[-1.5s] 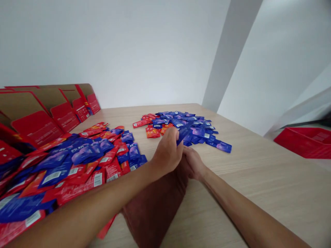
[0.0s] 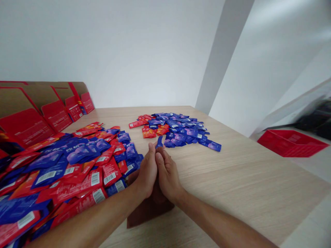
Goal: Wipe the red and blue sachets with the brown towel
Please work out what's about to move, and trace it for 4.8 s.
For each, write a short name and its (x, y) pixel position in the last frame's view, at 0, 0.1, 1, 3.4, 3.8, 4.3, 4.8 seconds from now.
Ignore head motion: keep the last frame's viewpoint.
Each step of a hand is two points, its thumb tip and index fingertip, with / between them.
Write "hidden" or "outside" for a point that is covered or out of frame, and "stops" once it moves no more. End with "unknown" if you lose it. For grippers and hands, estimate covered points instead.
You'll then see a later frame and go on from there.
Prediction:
brown towel: (151, 207) (162, 195) (155, 207) (141, 196) (157, 199) (152, 202) (152, 205)
red sachet: hidden hidden hidden (149, 130) (163, 154) (159, 145) hidden
right hand: (157, 151)/(151, 158) (163, 145)/(160, 153) (172, 140)/(169, 150) (137, 174)/(143, 179) (173, 143)/(166, 148) (162, 148)/(157, 152) (153, 153)/(150, 158)

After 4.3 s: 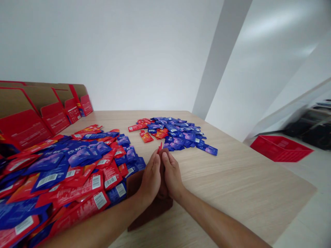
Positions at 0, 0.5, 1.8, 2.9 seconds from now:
brown towel: (154, 205) (154, 208) (152, 208) (139, 191)
red sachet: (160, 149) hidden (153, 149) (159, 156)
right hand: (164, 151)/(158, 156) (155, 157)/(152, 162) (158, 158)/(152, 165) (163, 156)/(158, 162)

